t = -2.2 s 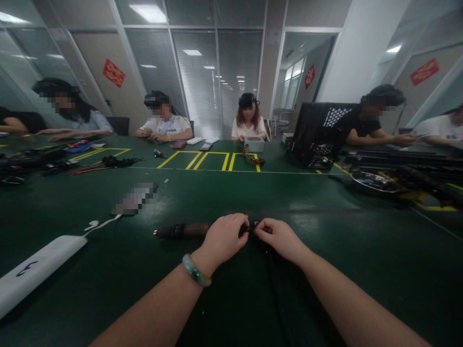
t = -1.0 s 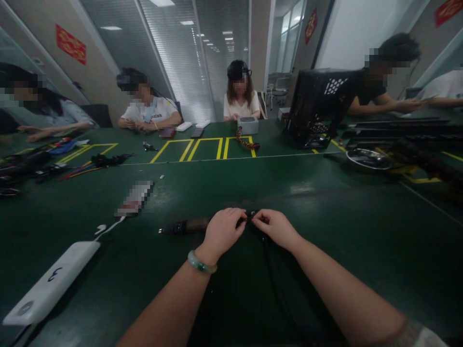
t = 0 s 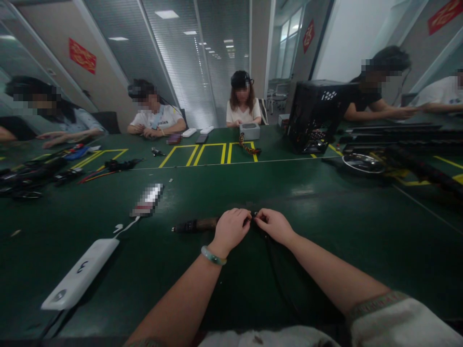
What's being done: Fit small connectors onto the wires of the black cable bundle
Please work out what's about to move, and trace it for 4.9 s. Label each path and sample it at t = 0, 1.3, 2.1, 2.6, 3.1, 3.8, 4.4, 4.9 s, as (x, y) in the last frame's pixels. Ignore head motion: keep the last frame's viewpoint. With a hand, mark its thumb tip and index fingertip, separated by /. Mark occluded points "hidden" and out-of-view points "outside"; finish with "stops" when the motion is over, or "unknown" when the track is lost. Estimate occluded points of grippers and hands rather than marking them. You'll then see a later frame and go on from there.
black cylindrical cable assembly: (213, 224) (250, 219) hidden hidden outside (408, 253) (239, 249) (244, 253)
left hand: (248, 221)/(250, 219) (252, 226)/(260, 210) (256, 235)/(261, 220) (258, 234)/(262, 222) (258, 234)/(262, 222) (257, 233)/(262, 221) (272, 245)/(279, 236) (275, 287)/(279, 254)
right hand: (257, 219)/(257, 222) (278, 219)/(280, 220) unknown

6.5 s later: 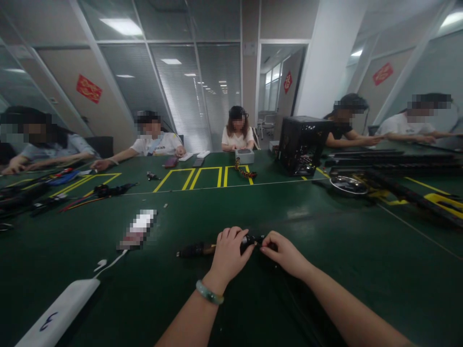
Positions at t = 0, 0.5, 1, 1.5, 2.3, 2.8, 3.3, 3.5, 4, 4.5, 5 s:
black cylindrical cable assembly: (215, 248) (220, 255) (221, 259) (222, 260) (222, 262) (220, 262) (220, 261) (221, 261) (220, 261) (220, 257) (220, 257)
left hand: (250, 244)/(249, 230) (256, 255)/(259, 247) (258, 256)/(262, 249) (260, 258)/(263, 253) (260, 261)/(262, 258) (261, 261)/(262, 258) (260, 260)/(261, 258) (260, 259)/(262, 258) (260, 258)/(263, 256) (259, 255)/(263, 254) (258, 256)/(259, 251)
right hand: (264, 248)/(265, 249) (268, 250)/(266, 250) (271, 259)/(271, 258) (271, 259)/(271, 258) (269, 260)/(268, 262) (268, 259)/(270, 261) (268, 262)/(272, 266) (268, 262)/(272, 265) (267, 259)/(272, 264) (266, 256)/(270, 261) (265, 256)/(269, 260)

